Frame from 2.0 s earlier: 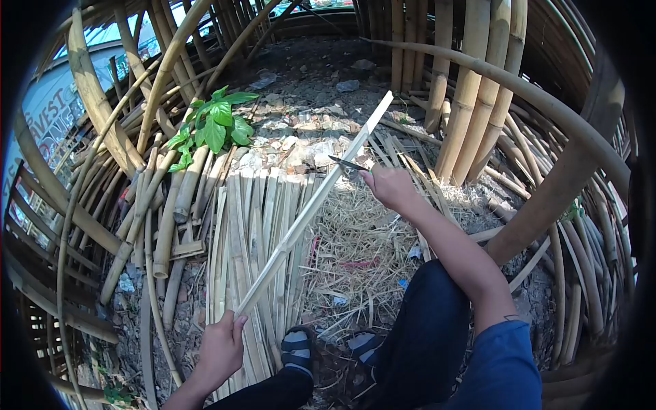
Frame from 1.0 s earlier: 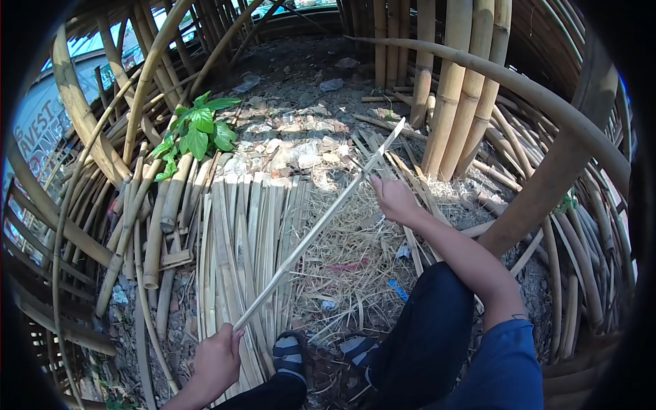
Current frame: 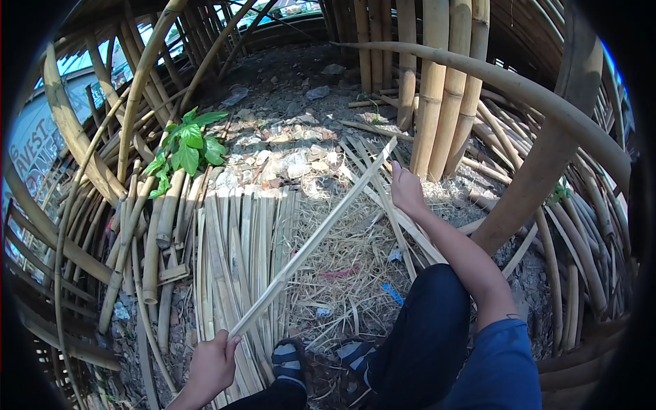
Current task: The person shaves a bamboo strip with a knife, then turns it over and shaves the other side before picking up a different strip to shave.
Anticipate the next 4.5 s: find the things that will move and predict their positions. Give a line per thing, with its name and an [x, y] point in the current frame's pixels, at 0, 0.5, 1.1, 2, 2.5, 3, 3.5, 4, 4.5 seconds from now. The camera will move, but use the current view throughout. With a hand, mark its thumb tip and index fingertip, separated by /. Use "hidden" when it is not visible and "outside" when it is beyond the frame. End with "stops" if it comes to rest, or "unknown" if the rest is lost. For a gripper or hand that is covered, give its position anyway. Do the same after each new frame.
long pale bamboo strip: [311, 244] [302, 222] [299, 225] [288, 203] [289, 206] [287, 211] [293, 223] [294, 224] [275, 227]
knife with green handle: [394, 158] [294, 222] [329, 180] [305, 208] [309, 200] [306, 203] [342, 180] [331, 187] [377, 162]
left hand: [237, 338]/[226, 349] [231, 323]/[228, 341] [226, 327]/[225, 346] [218, 318]/[216, 341] [223, 320]/[223, 340] [217, 323]/[217, 345] [220, 330]/[219, 349] [222, 332]/[221, 351] [214, 336]/[216, 353]
right hand: [389, 168]/[393, 185] [298, 230]/[318, 225] [341, 190]/[356, 201] [308, 217]/[333, 205] [318, 208]/[334, 213] [310, 211]/[329, 202] [343, 186]/[361, 186] [334, 193]/[351, 195] [383, 162]/[387, 177]

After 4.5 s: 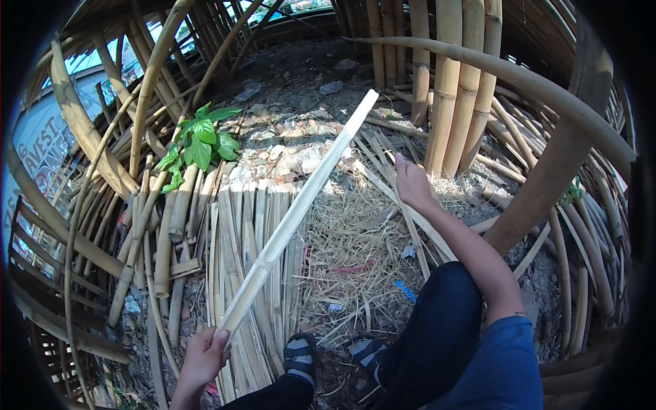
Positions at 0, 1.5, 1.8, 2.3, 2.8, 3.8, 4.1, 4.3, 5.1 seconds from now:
long pale bamboo strip: [290, 222] [288, 206] [290, 207] [278, 200] [278, 206] [290, 206] [290, 232] [266, 210] [264, 212]
knife with green handle: [393, 158] [320, 208] [326, 204] [310, 210] [280, 224] [304, 208] [389, 154] [312, 187] [330, 158]
left hand: [226, 331]/[227, 348] [228, 319]/[232, 338] [231, 321]/[237, 340] [226, 319]/[233, 337] [228, 318]/[238, 336] [232, 322]/[238, 340] [228, 338]/[235, 353] [221, 322]/[230, 338] [218, 327]/[229, 345]
right hand: [398, 158]/[402, 173] [321, 216]/[344, 201] [330, 213]/[354, 200] [315, 218]/[336, 219] [279, 239]/[301, 232] [307, 215]/[328, 197] [391, 150]/[391, 168] [319, 195]/[333, 202] [329, 169]/[347, 173]

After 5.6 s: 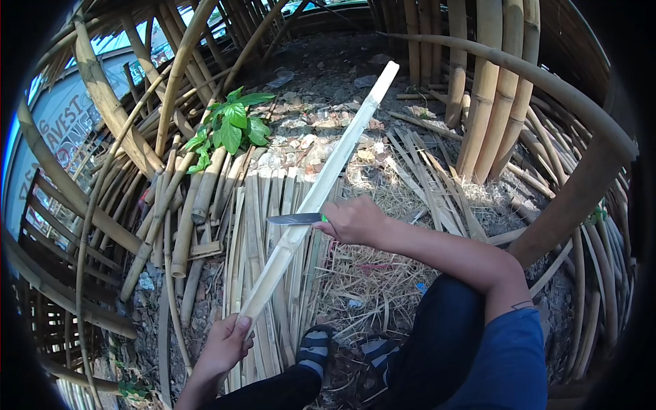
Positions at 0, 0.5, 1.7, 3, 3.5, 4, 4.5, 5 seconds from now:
long pale bamboo strip: [312, 205] [306, 213] [309, 213] [296, 188] [310, 201] [310, 199] [307, 203] [313, 204]
knife with green handle: [310, 218] [380, 153] [372, 157] [336, 165] [310, 231] [373, 148] [331, 200] [384, 156]
left hand: [247, 318]/[253, 329] [236, 327]/[240, 343] [245, 325]/[252, 348] [239, 318]/[244, 349] [245, 319]/[256, 343] [240, 327]/[250, 352] stops
right hand: [315, 227]/[337, 218] [374, 162]/[390, 170] [379, 164]/[392, 174] [335, 177]/[354, 180] [314, 242]/[340, 228] [375, 156]/[387, 167] [335, 213]/[356, 208] [384, 162]/[399, 168]

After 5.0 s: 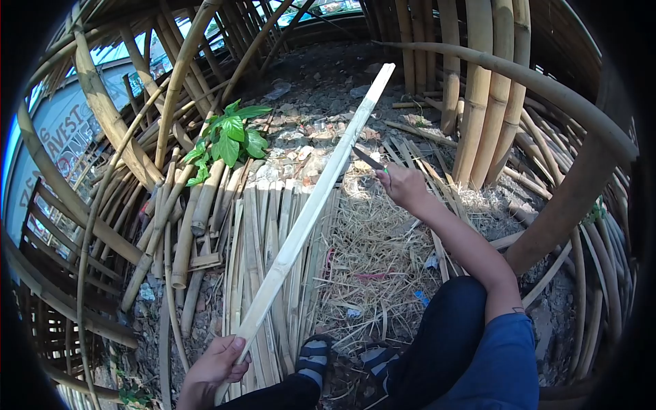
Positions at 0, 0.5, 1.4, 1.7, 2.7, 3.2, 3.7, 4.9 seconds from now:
long pale bamboo strip: [306, 216] [302, 226] [316, 234] [309, 234] [309, 232] [301, 233] [302, 235] [300, 240]
knife with green handle: [376, 166] [324, 216] [335, 211] [356, 186] [323, 232] [334, 215] [329, 225] [345, 200]
right hand: [376, 172]/[391, 177] [327, 229]/[345, 221] [345, 209]/[361, 208] [361, 192]/[378, 193] [330, 237]/[346, 231] [338, 221]/[357, 211] [339, 225]/[353, 227] [348, 206]/[362, 203]

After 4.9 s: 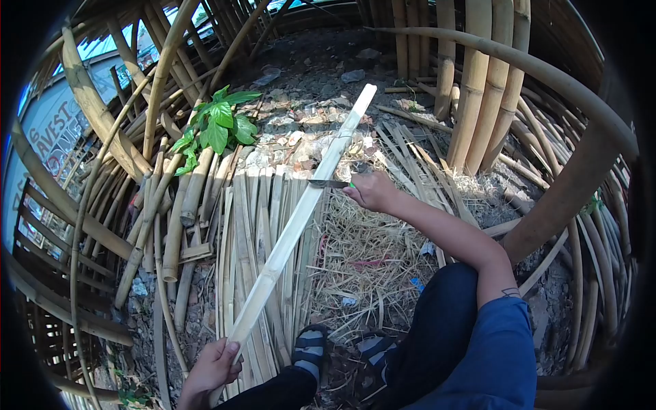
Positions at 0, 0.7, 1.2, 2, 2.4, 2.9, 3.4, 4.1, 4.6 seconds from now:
long pale bamboo strip: [293, 228] [298, 234] [303, 244] [281, 225] [283, 223] [290, 230] [293, 234] [262, 222] [280, 220]
knife with green handle: [339, 184] [350, 160] [434, 137] [303, 212] [343, 157] [316, 195] [354, 162] [380, 136] [174, 349]
left hand: [236, 341]/[239, 358] [238, 347]/[241, 362] [229, 352]/[233, 367] [229, 328]/[234, 345] [227, 334]/[232, 351] [231, 336]/[235, 351] [226, 343]/[229, 354] [213, 330]/[223, 346] [215, 309]/[234, 323]
right hand: [342, 191]/[357, 188] [352, 168]/[371, 169] [437, 132]/[438, 149] [308, 217]/[327, 209] [346, 165]/[365, 171] [320, 199]/[338, 201] [355, 167]/[373, 171] [378, 135]/[387, 153] [219, 394]/[225, 376]

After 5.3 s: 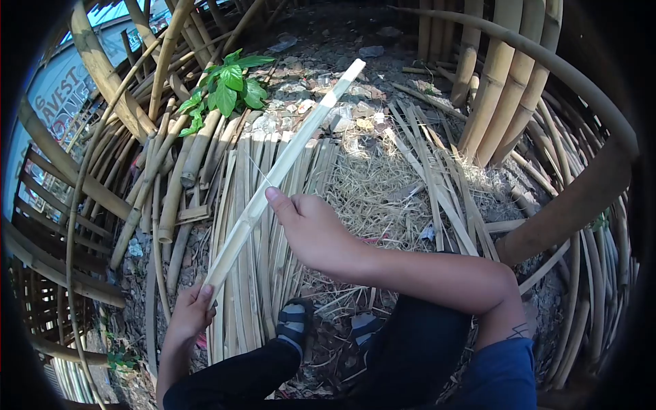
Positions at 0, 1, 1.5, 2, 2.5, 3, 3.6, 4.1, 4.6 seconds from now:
long pale bamboo strip: [273, 180] [323, 163] [308, 179] [307, 169] [305, 173] [294, 166] [296, 173] [292, 168] [283, 170]
knife with green handle: hidden hidden [284, 121] [301, 186] [301, 193] [294, 176] [292, 192] [344, 141] [287, 190]
left hand: [209, 283]/[218, 299] [241, 283]/[243, 293] [234, 267]/[238, 281] [239, 260]/[241, 285] [232, 281]/[227, 303] [222, 285]/[220, 305] [226, 288]/[219, 307] [217, 293]/[213, 310] [216, 290]/[212, 309]
right hand: [270, 187]/[287, 228] [288, 201]/[281, 207] [285, 137]/[299, 164] [306, 195]/[329, 210] [304, 199]/[329, 198] [303, 187]/[322, 198] [298, 198]/[324, 198] [341, 149]/[365, 156] [289, 198]/[317, 201]

